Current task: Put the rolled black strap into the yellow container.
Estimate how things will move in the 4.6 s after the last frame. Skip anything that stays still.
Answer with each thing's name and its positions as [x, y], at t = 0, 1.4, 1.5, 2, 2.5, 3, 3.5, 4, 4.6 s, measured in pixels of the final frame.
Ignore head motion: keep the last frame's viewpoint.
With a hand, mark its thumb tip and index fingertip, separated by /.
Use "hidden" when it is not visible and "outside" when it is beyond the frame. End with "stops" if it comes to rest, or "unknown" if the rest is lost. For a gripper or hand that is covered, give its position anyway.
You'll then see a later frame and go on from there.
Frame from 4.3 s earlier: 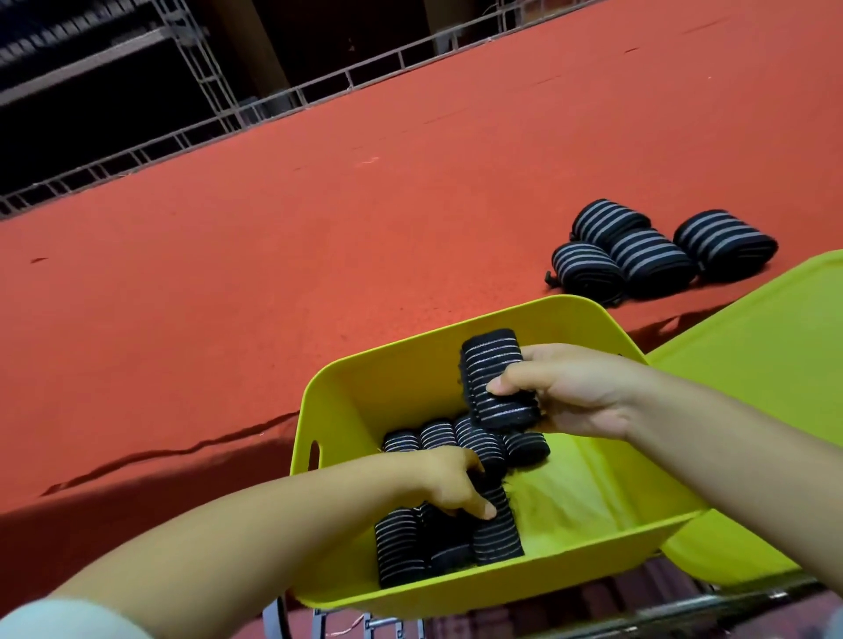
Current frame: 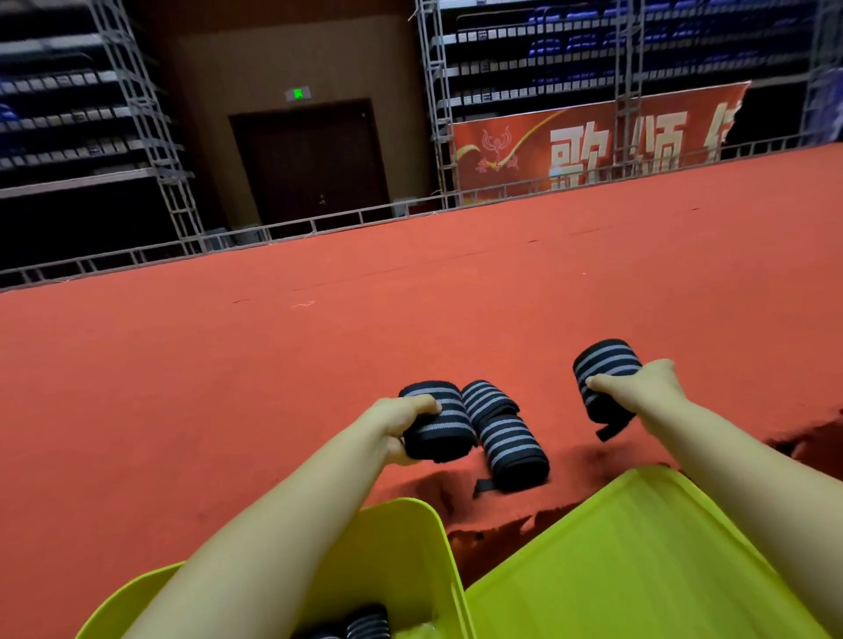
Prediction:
rolled black strap with gray stripes: [437, 420] outside outside [384, 621] [340, 624] outside outside outside outside
rolled black strap with gray stripes: [609, 379] [497, 538] [488, 543] [501, 543] [502, 529] [491, 531] [503, 540] [501, 546] [482, 547]
left hand: [446, 415]/[439, 417] outside/[436, 515] outside/[436, 545] [388, 622]/[351, 561] [349, 619]/[306, 570] [441, 616]/[403, 599] [443, 633]/[392, 599] [452, 611]/[397, 613] [415, 588]/[374, 573]
right hand: [584, 379]/[650, 377] [448, 575]/[526, 534] [447, 577]/[522, 538] [460, 576]/[535, 532] [457, 566]/[539, 521] [452, 562]/[528, 522] [463, 578]/[541, 530] [460, 579]/[538, 538] [442, 581]/[518, 539]

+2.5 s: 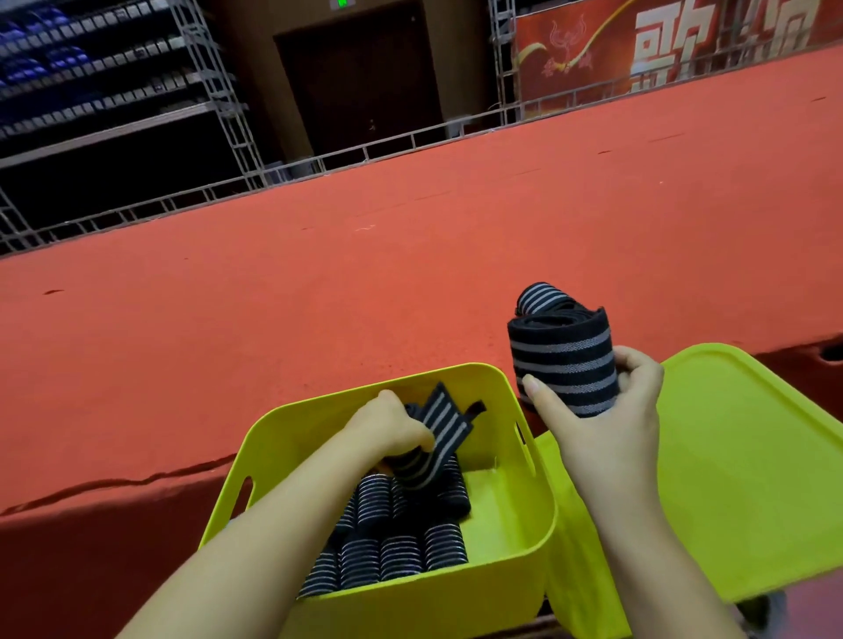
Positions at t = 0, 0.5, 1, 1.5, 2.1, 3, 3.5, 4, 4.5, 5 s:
rolled black strap with gray stripes: [428, 441] [485, 471] [484, 478] [489, 482] [488, 486] [488, 485] [492, 489] [486, 493] [483, 471] [483, 471]
rolled black strap with gray stripes: [564, 361] [559, 356] [571, 364] [570, 368] [550, 371] [553, 369] [548, 377] [556, 374] [524, 388] [472, 411]
left hand: [433, 444]/[397, 414] [505, 454]/[473, 442] [505, 468]/[462, 447] [513, 453]/[467, 457] [482, 437]/[447, 428] [490, 436]/[464, 452] [512, 466]/[503, 458] [502, 478]/[495, 456] [441, 374]/[474, 307] [457, 433]/[489, 356]
right hand: [525, 387]/[597, 355] [521, 382]/[587, 351] [529, 395]/[598, 359] [527, 396]/[595, 364] [513, 397]/[578, 365] [515, 396]/[582, 358] [512, 401]/[577, 362] [514, 398]/[582, 357] [499, 418]/[546, 364] [456, 461]/[487, 386]

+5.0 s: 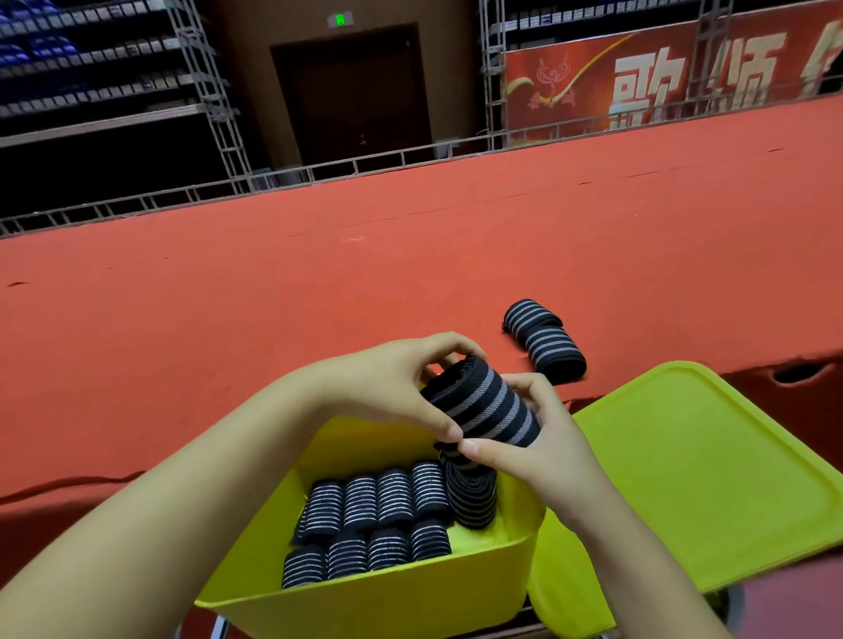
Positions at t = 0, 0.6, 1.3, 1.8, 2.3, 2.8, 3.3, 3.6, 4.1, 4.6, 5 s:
rolled black strap with gray stripes: [481, 404] [450, 498] [472, 537] [479, 541] [473, 536] stops
rolled black strap with gray stripes: [531, 320] [531, 320] [531, 320] [531, 320] [531, 320] [531, 320] [541, 316] [536, 315] [448, 297] [370, 363] [349, 385]
rolled black strap with gray stripes: [556, 354] [556, 354] [556, 354] [556, 354] [556, 354] [563, 338] [559, 344] [557, 346] [557, 300] [437, 339] [409, 359]
left hand: [458, 430]/[489, 360] [467, 489]/[430, 455] [510, 544]/[463, 520] [518, 518]/[461, 512] [460, 311]/[457, 320] [534, 296]/[519, 312] [546, 313]/[529, 337] [543, 317]/[531, 331] [455, 303]/[449, 299] [385, 376]/[386, 348] [361, 411]/[360, 354]
right hand: [457, 455]/[486, 388] [535, 384]/[549, 370] [522, 392]/[532, 377] [518, 396]/[530, 379] [552, 323]/[562, 310] [558, 342]/[583, 352] [545, 350]/[563, 352] [536, 356]/[553, 359] [533, 316]/[550, 323] [438, 361]/[457, 343] [428, 395]/[427, 353]

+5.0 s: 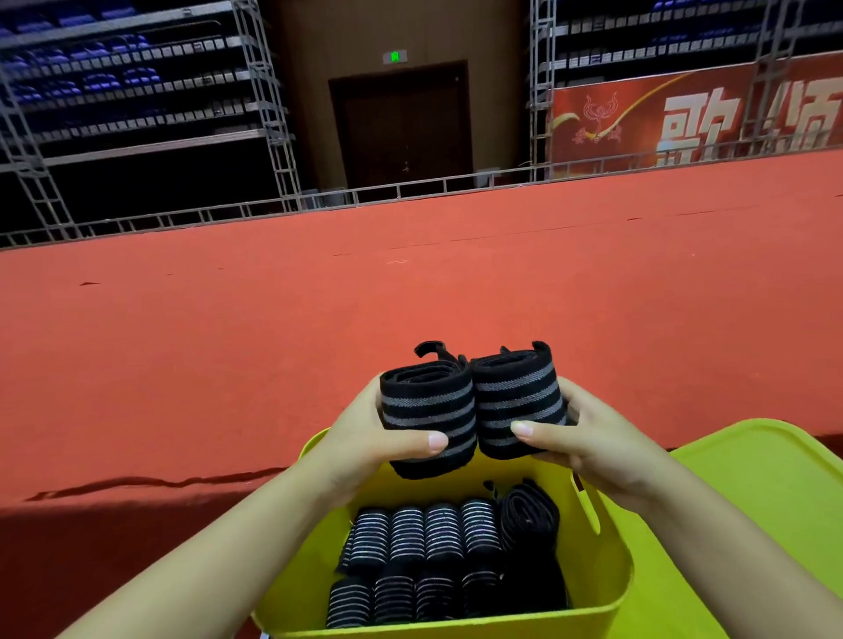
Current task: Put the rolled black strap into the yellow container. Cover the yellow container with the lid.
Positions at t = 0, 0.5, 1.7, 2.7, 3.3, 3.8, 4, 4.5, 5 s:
rolled black strap with gray stripes: [429, 416] [432, 431] [399, 522] [361, 503] [384, 514] [381, 525] [413, 544] stops
rolled black strap with gray stripes: [519, 402] [519, 414] [495, 444] [428, 494] [447, 507] [456, 517] stops
yellow plastic lid: [744, 547] [744, 547] [744, 547] [744, 547] [744, 547] [744, 547] [744, 547] [724, 550] outside
left hand: [445, 446]/[435, 384] [441, 470]/[433, 403] [400, 520]/[385, 517] [365, 506]/[372, 500] [389, 521]/[382, 517] [404, 476]/[385, 476] [494, 426]/[493, 421] [775, 551]/[766, 548] [693, 450]/[666, 425]
right hand: [515, 436]/[504, 389] [520, 455]/[500, 395] [487, 462]/[484, 447] [405, 509]/[420, 512] [421, 512]/[450, 517] [439, 479]/[451, 480] [546, 430]/[551, 420] outside outside

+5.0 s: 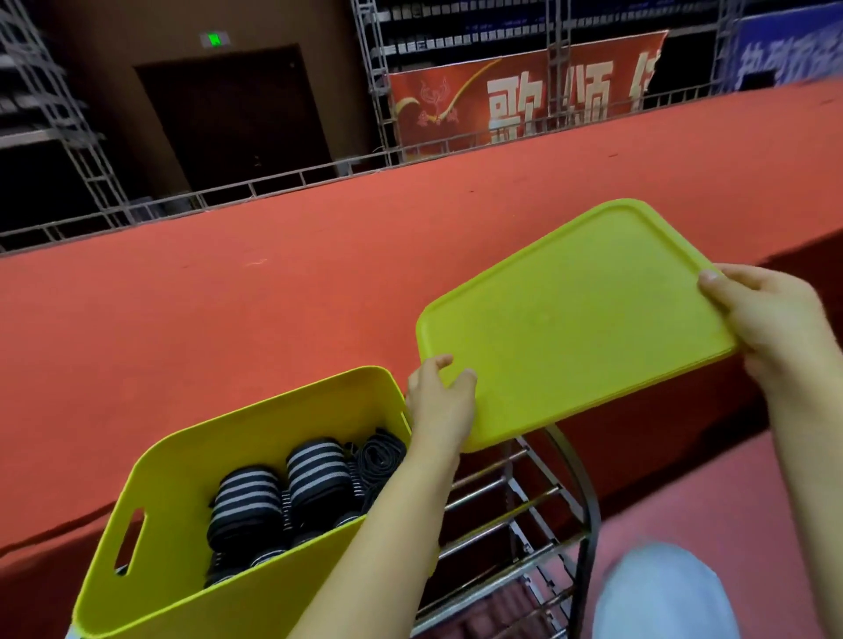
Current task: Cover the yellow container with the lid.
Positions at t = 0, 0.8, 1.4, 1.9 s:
yellow plastic lid: [580, 323] [292, 454] [303, 457] [353, 462]
yellow plastic container: [257, 520] [282, 536] [291, 525] [341, 523]
left hand: [464, 362]/[451, 349] [107, 496]/[71, 480] [124, 524]/[120, 497] [174, 509]/[184, 498]
right hand: [700, 271]/[697, 260] [398, 417]/[405, 416] [394, 418]/[406, 420] [446, 424]/[443, 400]

